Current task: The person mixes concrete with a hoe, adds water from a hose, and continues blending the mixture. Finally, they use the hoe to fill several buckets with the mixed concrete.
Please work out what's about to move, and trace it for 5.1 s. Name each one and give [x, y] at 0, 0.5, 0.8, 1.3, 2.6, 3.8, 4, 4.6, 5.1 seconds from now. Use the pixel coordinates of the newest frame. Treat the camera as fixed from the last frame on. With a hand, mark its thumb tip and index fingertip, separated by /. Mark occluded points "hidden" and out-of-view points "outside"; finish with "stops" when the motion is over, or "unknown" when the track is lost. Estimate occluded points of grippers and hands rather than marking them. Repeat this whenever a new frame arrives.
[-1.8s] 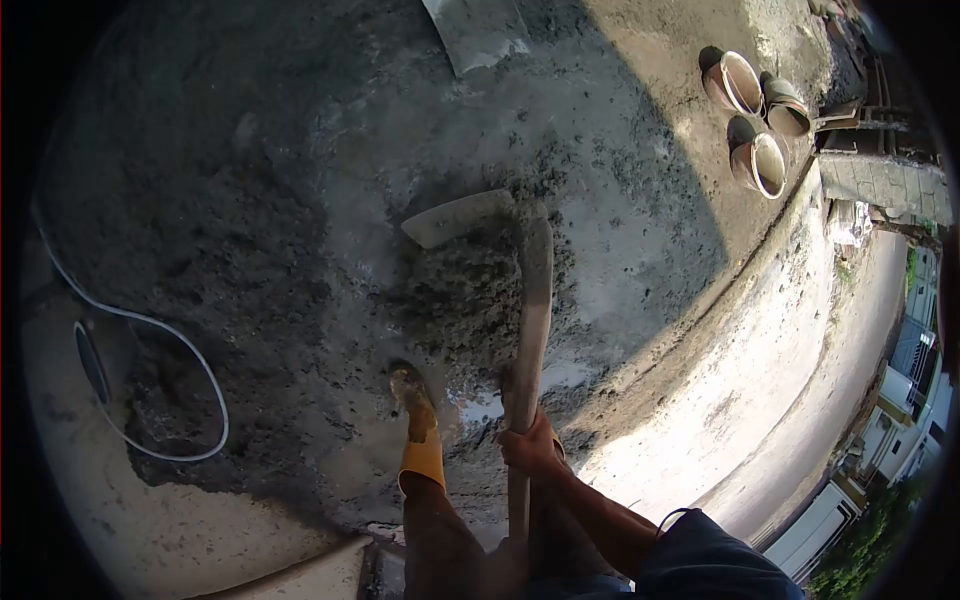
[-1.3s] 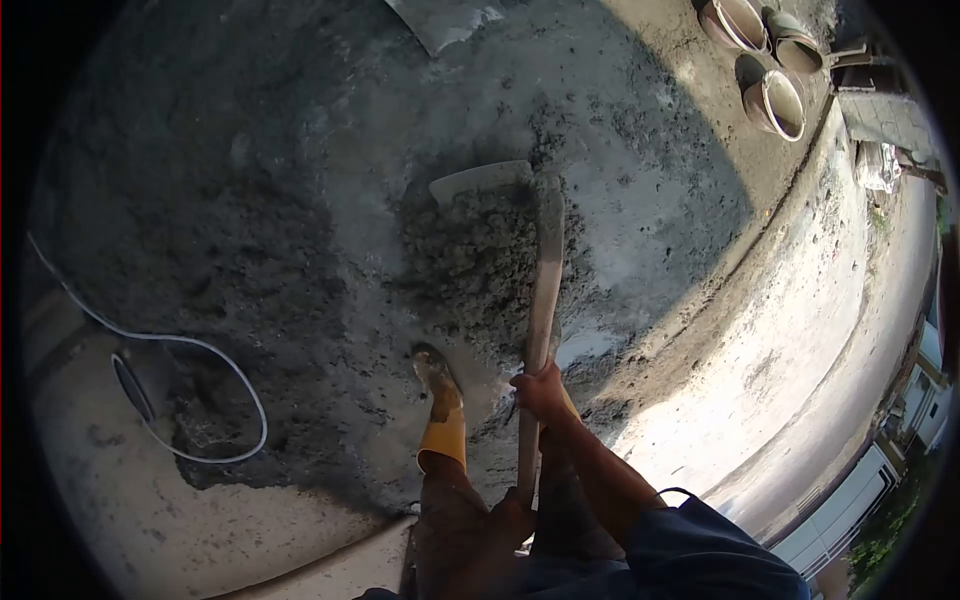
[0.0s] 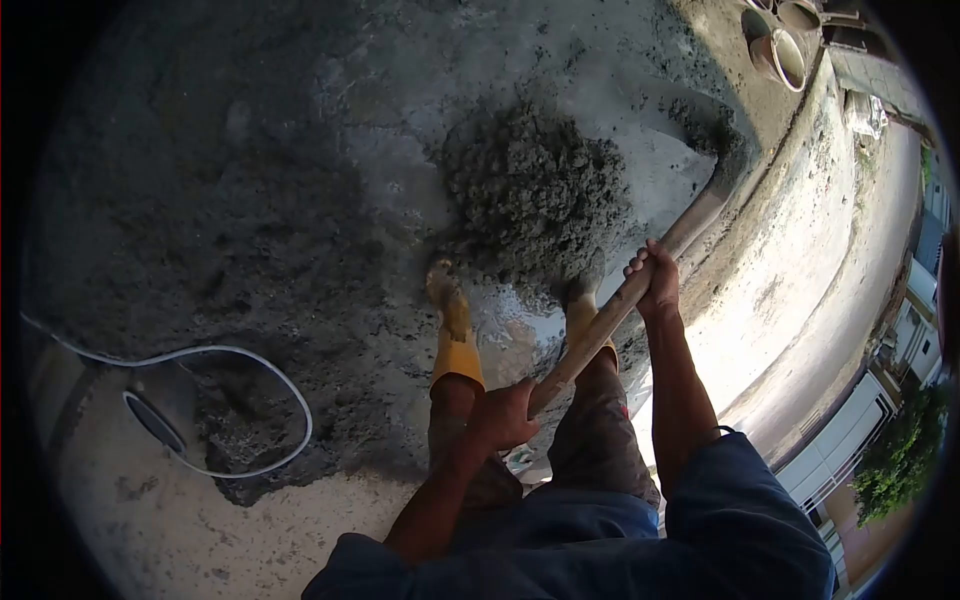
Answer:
wooden-handled hoe: [660, 255] [615, 304] [711, 275] [675, 263] [613, 225] [653, 214] [593, 287] [604, 291] [691, 321]
left hand: [527, 421]/[523, 392] [445, 474]/[447, 451] [589, 376]/[588, 349] [617, 330]/[609, 305] [492, 443]/[486, 416] [613, 440]/[604, 429] [584, 488]/[573, 476] [514, 481]/[499, 449] [604, 397]/[603, 371]
right hand: [647, 243]/[642, 249] [568, 343]/[566, 346] [692, 264]/[689, 270] [680, 229]/[677, 232] [579, 236]/[578, 253] [625, 238]/[627, 247] [578, 303]/[582, 297] [579, 301]/[579, 305] [692, 292]/[691, 296]

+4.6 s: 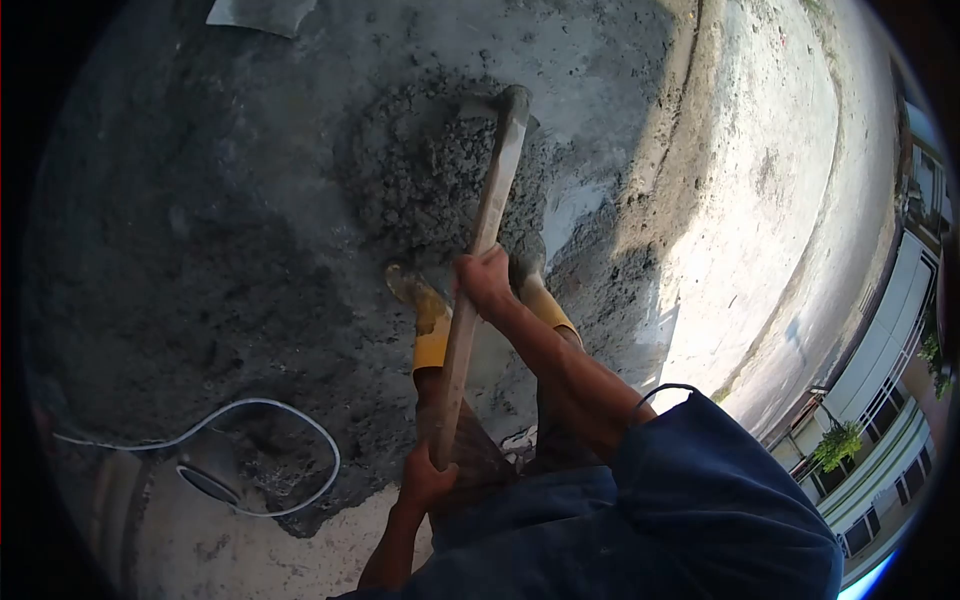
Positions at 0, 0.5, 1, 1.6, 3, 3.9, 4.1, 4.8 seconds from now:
wooden-handled hoe: [487, 232] [619, 226] [450, 239] [498, 345] [359, 236] [411, 203] [366, 263] [552, 103]
left hand: [455, 459]/[437, 428] [519, 350]/[518, 320] [297, 396]/[299, 366] [298, 424]/[308, 407] [127, 204]/[149, 184] [212, 248]/[230, 224] [176, 357]/[180, 338] [405, 184]/[394, 159]
right hand: [463, 254]/[467, 258] [619, 192]/[621, 197] [439, 218]/[442, 221] [477, 326]/[474, 328] [315, 196]/[318, 204] [396, 190]/[395, 197] [314, 256]/[328, 263] [513, 301]/[518, 283]

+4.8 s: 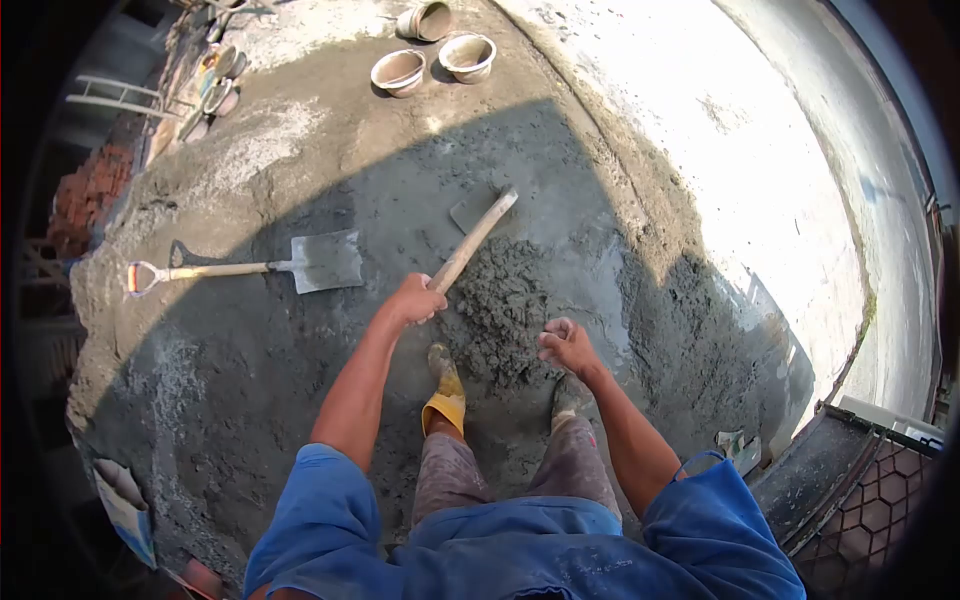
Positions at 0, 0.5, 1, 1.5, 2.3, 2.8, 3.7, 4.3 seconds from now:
wooden-handled hoe: [474, 240] [519, 253] [520, 181] [485, 134] [446, 115] [478, 149] [505, 165] [507, 169]
white plastic bucket: [466, 58] [466, 58] [466, 58] [466, 58] [467, 58] [449, 94] [408, 185] [397, 205]
left hand: [444, 305]/[438, 301] [494, 313]/[480, 298] [486, 219]/[476, 217] [456, 155]/[450, 161] [370, 96]/[375, 102] [417, 113]/[424, 114] [495, 137]/[512, 142] [498, 137]/[509, 141]
right hand: [545, 338]/[549, 330] [691, 465]/[691, 469] [739, 344]/[734, 345] [679, 142]/[677, 146] [487, 51]/[496, 48] [466, 82]/[469, 84] [425, 168]/[423, 166] [417, 67]/[433, 79]

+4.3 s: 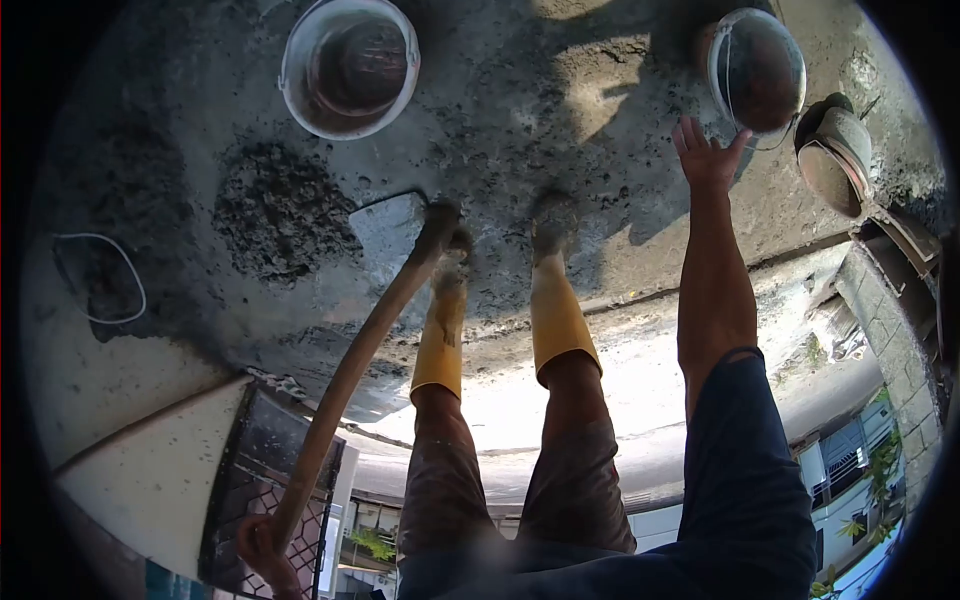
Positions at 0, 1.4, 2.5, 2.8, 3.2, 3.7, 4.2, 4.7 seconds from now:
wooden-handled hoe: [367, 337] [311, 413] [207, 372] [200, 373] [216, 368] [210, 425] [218, 496] [331, 337]
left hand: [260, 524]/[264, 522] [279, 520]/[265, 502] [168, 440]/[165, 415] [167, 453]/[163, 424] [172, 477]/[189, 436] [180, 585]/[194, 531] [176, 579]/[176, 529] [251, 358]/[250, 342]
right hand: [744, 131]/[710, 133] [346, 330]/[349, 335] [249, 310]/[259, 304] [237, 311]/[240, 310] [259, 299]/[260, 304] [271, 330]/[271, 338] [323, 378]/[322, 386] [290, 324]/[301, 323]

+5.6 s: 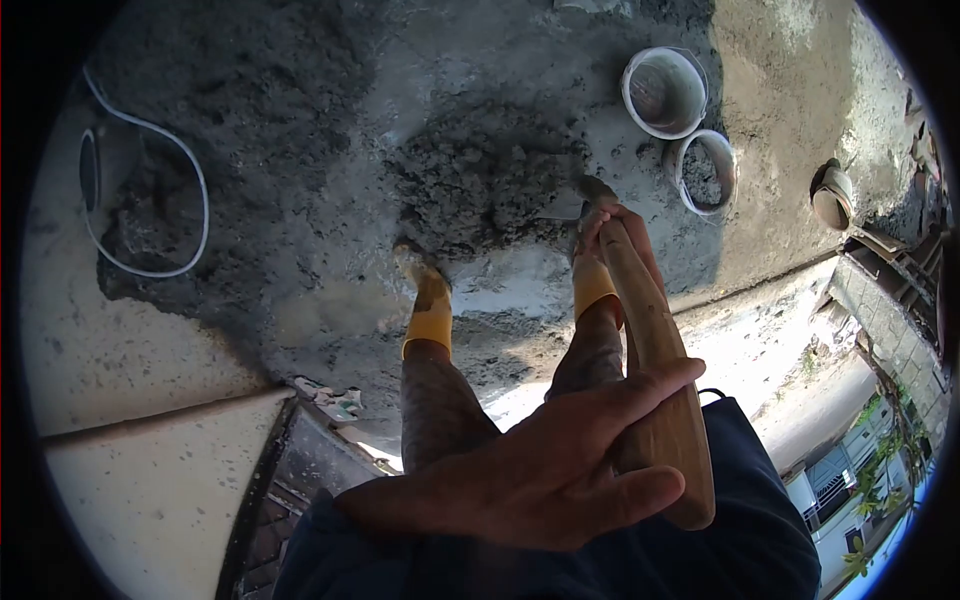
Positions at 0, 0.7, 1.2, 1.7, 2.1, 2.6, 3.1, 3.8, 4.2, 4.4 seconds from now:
wooden-handled hoe: [627, 270] [655, 208] [627, 236] [538, 252] [568, 251] [475, 241] [516, 264] [698, 239] [649, 183] [660, 209]
left hand: [664, 485]/[674, 362] [492, 335]/[498, 312] [491, 451]/[484, 425] [436, 421]/[429, 399] [437, 382]/[437, 359] [362, 364]/[363, 335] [492, 430]/[480, 354] [543, 500]/[551, 376] [467, 293]/[473, 261] [472, 319]/[475, 289]
right hand: [604, 205]/[607, 211] [656, 187]/[660, 187] [618, 234]/[616, 238] [536, 236]/[541, 238] [577, 227]/[576, 231] [515, 199]/[513, 202] [519, 216]/[520, 221] [707, 193]/[706, 196] [626, 177]/[631, 176] [631, 207]/[633, 201]

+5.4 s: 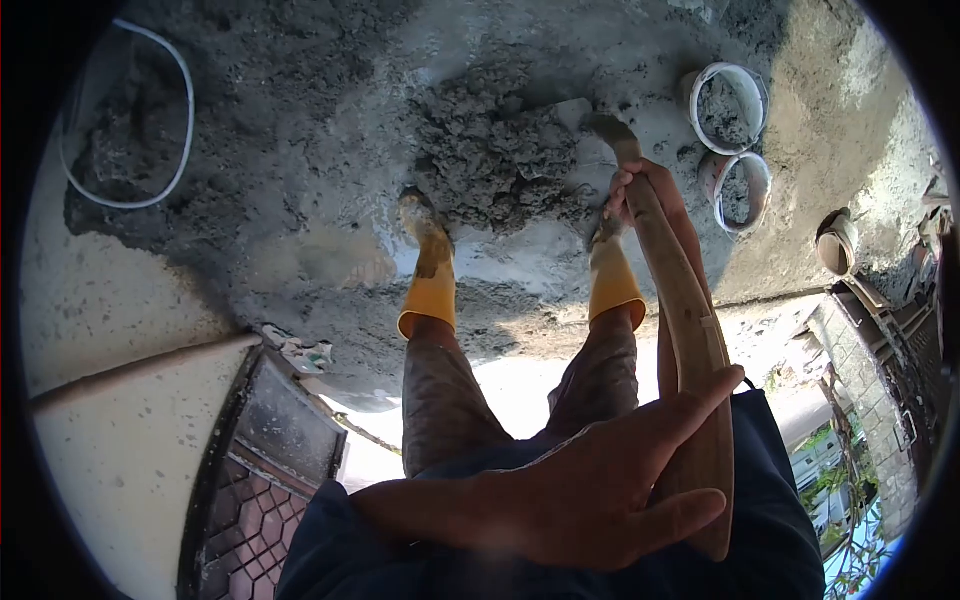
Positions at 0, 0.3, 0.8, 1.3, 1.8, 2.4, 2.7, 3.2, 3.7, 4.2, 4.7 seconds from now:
wooden-handled hoe: [660, 240] [784, 282] [741, 221] [738, 221] [728, 202] [489, 164] [511, 244] [753, 297] [802, 322] [732, 267] [778, 298]
left hand: [712, 503]/[711, 363] [816, 573]/[846, 474] [588, 368]/[581, 327] [558, 324]/[559, 307] [567, 350]/[563, 341] [515, 394]/[486, 372] [539, 449]/[511, 407] [801, 528]/[810, 427] [731, 484]/[733, 408] [599, 353]/[609, 326] [700, 432]/[698, 391]
right hand: [627, 164]/[626, 167] [748, 200]/[739, 197] [743, 186]/[745, 188] [727, 213]/[728, 215] [707, 199]/[709, 205] [474, 121]/[477, 122] [495, 190]/[496, 192] [692, 213]/[693, 221] [796, 271]/[792, 274] [739, 242]/[736, 247] [779, 263]/[773, 265]

